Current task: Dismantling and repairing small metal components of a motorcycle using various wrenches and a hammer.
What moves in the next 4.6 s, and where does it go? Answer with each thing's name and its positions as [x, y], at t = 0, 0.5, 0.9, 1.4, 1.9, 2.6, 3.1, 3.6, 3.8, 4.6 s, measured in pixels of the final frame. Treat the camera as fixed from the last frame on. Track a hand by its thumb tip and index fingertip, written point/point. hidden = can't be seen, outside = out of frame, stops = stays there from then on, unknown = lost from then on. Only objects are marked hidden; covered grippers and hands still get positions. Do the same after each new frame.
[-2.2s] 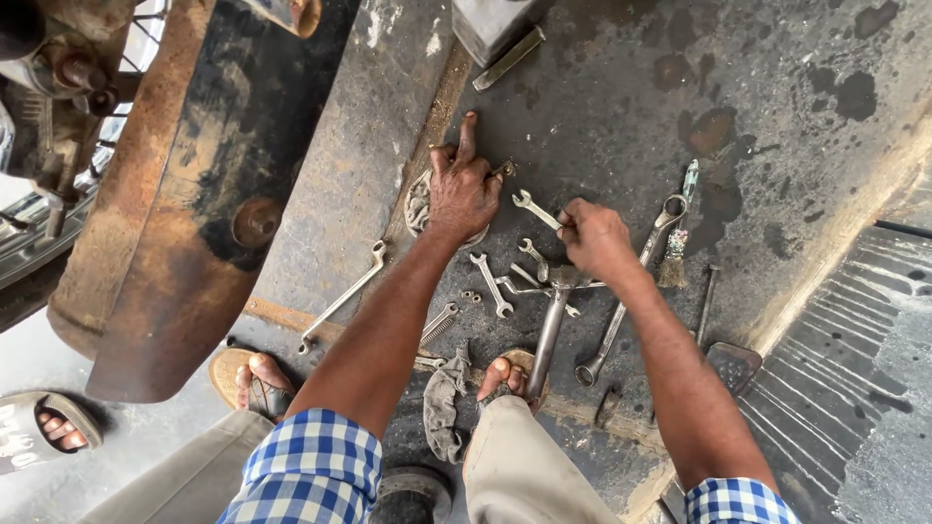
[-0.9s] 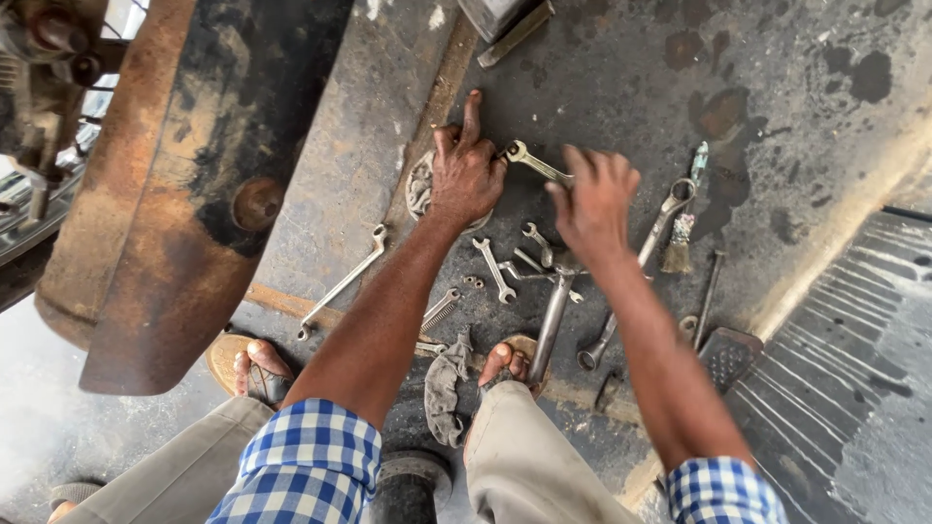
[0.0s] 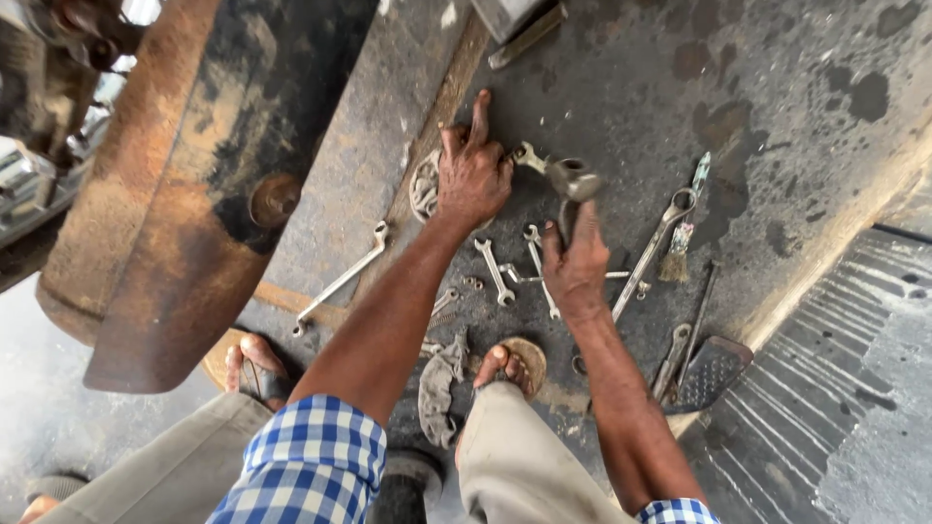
brass-tinted open-end wrench: [542, 164] [542, 164] [542, 164] [542, 164] [542, 164] [852, 94] [773, 138] [550, 153] [548, 149] [550, 159]
steel hammer: [571, 201] [556, 192] [586, 199] [596, 196] [592, 265] [582, 283] stops
left hand: [504, 169]/[496, 164] [503, 162]/[494, 160] [501, 162]/[494, 161] [499, 162]/[496, 161] [507, 165]/[496, 162] [498, 158]/[496, 151] [499, 151]/[498, 148] [501, 155]/[503, 153] stops
right hand: [553, 225]/[588, 190] [540, 224]/[578, 181] [559, 219]/[607, 196] [559, 213]/[614, 181] [573, 254]/[590, 232] [819, 134]/[833, 89] [769, 162]/[775, 149] [557, 154]/[548, 152] [556, 151]/[548, 149] [567, 161]/[551, 156]

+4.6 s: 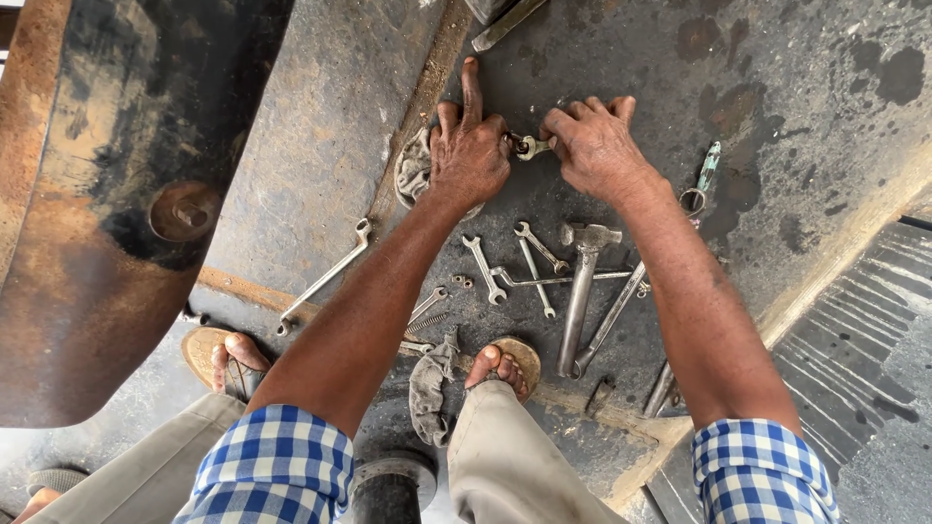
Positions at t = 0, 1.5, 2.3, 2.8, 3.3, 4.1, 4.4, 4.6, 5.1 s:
brass-tinted open-end wrench: [548, 144] [568, 133] [568, 133] [556, 199] [535, 181] [535, 176] [537, 170] stops
steel hammer: [582, 282] [574, 190] [658, 211] [649, 217] stops
light grey rag: [415, 169] [417, 164] [420, 162] [421, 163] [419, 166] [422, 157] [426, 154] [426, 155] [426, 162]
right hand: [568, 145]/[551, 141] [574, 201]/[581, 193] [616, 210]/[631, 206] [565, 217]/[560, 207] [547, 184]/[543, 188] [544, 182]/[548, 180] [544, 175]/[553, 173] [579, 181]/[597, 170] [628, 219]/[681, 206]

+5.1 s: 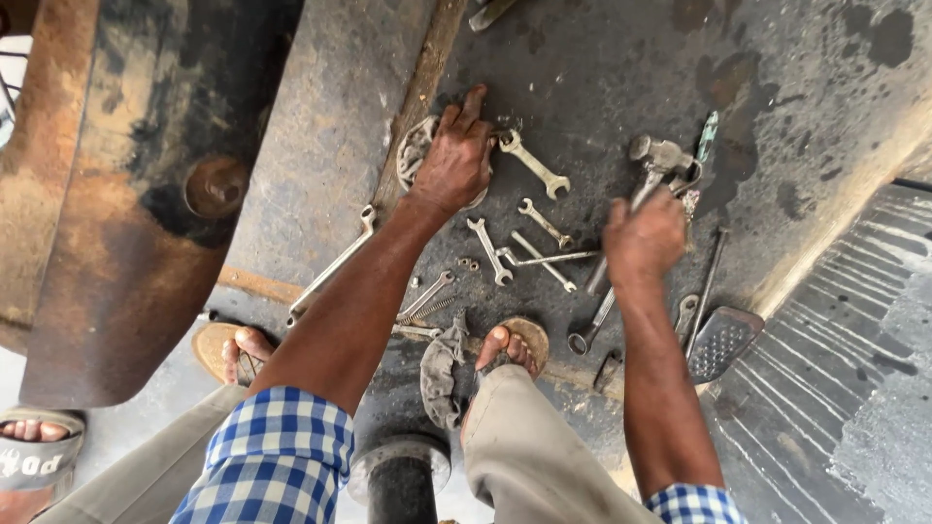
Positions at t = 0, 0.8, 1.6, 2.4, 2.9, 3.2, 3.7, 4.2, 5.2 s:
brass-tinted open-end wrench: [534, 163] [534, 163] [534, 163] [534, 163] [534, 163] [534, 163] [613, 205] [640, 259] [640, 259]
steel hammer: [642, 196] [573, 216] [541, 174] [554, 183] [566, 181] [620, 203] [624, 189] stops
small metal lever with bolt: [499, 137] [498, 137] [499, 132] [493, 131] [493, 127] [494, 132] [493, 127] [499, 119] [537, 209]
light grey rag: [415, 154] [410, 156] [412, 155] [408, 156] [408, 153] [409, 156] [410, 156] [479, 178] [526, 287]
left hand: [485, 141]/[484, 135] [473, 146]/[475, 140] [483, 140]/[478, 143] [477, 140]/[472, 147] [475, 135]/[472, 141] [481, 141]/[476, 143] [485, 135]/[482, 132] [487, 132]/[496, 130] [518, 213]/[530, 224]
right hand: [621, 201]/[672, 184] [542, 215]/[568, 194] [523, 182]/[558, 179] [527, 202]/[561, 199] [534, 200]/[572, 203] [596, 182]/[631, 178] [599, 229]/[614, 216] [554, 183]/[565, 158] [548, 220]/[562, 200]

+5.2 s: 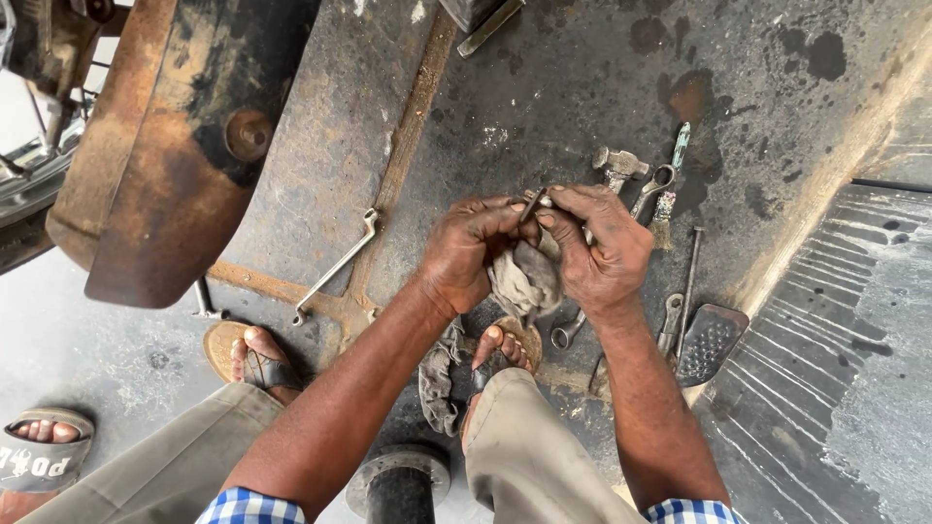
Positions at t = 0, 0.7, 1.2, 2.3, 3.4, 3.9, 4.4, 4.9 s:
small metal lever with bolt: [533, 205] [543, 258] [559, 292] [493, 403] [468, 366] [452, 370] [458, 370] [495, 274]
light grey rag: [524, 277] [524, 334] [528, 366] [439, 462] [449, 437] [446, 436] [455, 424] [419, 285]
left hand: [516, 211]/[527, 221] [522, 270]/[550, 258] [544, 304]/[553, 284] [477, 414]/[492, 398] [471, 377]/[473, 373] [450, 385]/[453, 383] [459, 380]/[457, 366] [488, 275]/[491, 265]
right hand: [543, 212]/[554, 195] [556, 271]/[569, 254] [578, 304]/[588, 296] [500, 422]/[485, 394] [476, 371]/[475, 359] [457, 378]/[458, 367] [465, 370]/[465, 365] [505, 274]/[503, 267]

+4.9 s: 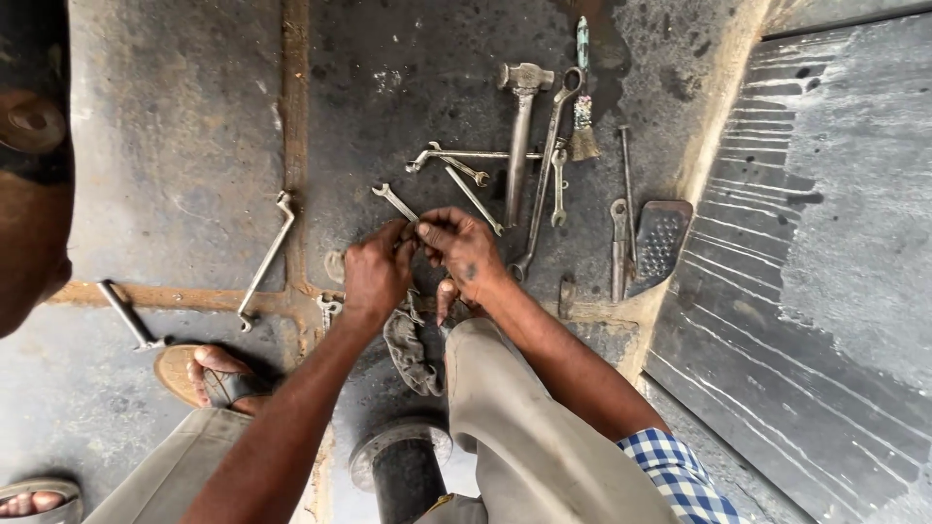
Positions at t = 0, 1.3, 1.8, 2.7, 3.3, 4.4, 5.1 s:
steel hammer: [520, 138] [512, 127] [388, 146] [362, 135] [363, 139] [363, 143] [351, 139]
small metal lever with bolt: [414, 233] [374, 224] [330, 214] [356, 142] [360, 149] [365, 149] [370, 152]
light grey rag: [336, 266] hidden hidden hidden [301, 210] [287, 191] [287, 191]
left hand: [406, 236]/[407, 225] [377, 236]/[367, 215] [341, 232]/[323, 197] [368, 167]/[345, 133] [369, 169]/[337, 136] [371, 166]/[340, 134] [378, 168]/[340, 131]
right hand: [421, 230]/[420, 224] [533, 162]/[498, 139] [371, 155]/[378, 122] [341, 167]/[354, 124] [344, 157]/[357, 125] [356, 162]/[363, 125] [462, 129]/[457, 113]

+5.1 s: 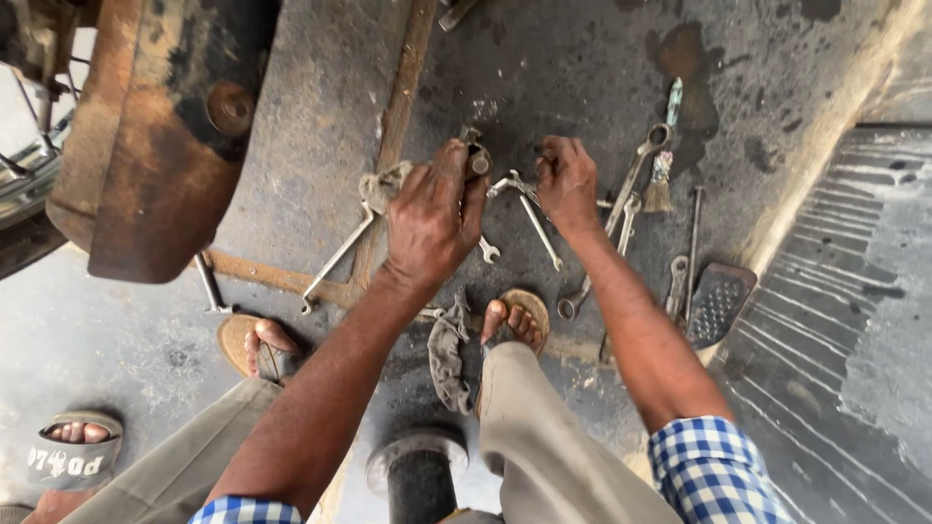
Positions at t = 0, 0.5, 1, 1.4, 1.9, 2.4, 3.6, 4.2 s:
steel hammer: [473, 150] [478, 145] [482, 142] [477, 121] [462, 138] [457, 146] [454, 142] [450, 145]
flat steel chisel: [459, 12] [459, 12] [459, 12] outside [575, 139] [498, 215] [513, 168] [587, 330]
right hand: [548, 154]/[547, 138] [501, 214]/[505, 202] [568, 116]/[565, 84] [486, 16]/outside [586, 119]/[584, 114] [518, 224]/[555, 189] [560, 158]/[550, 142] [533, 221]/[527, 194]

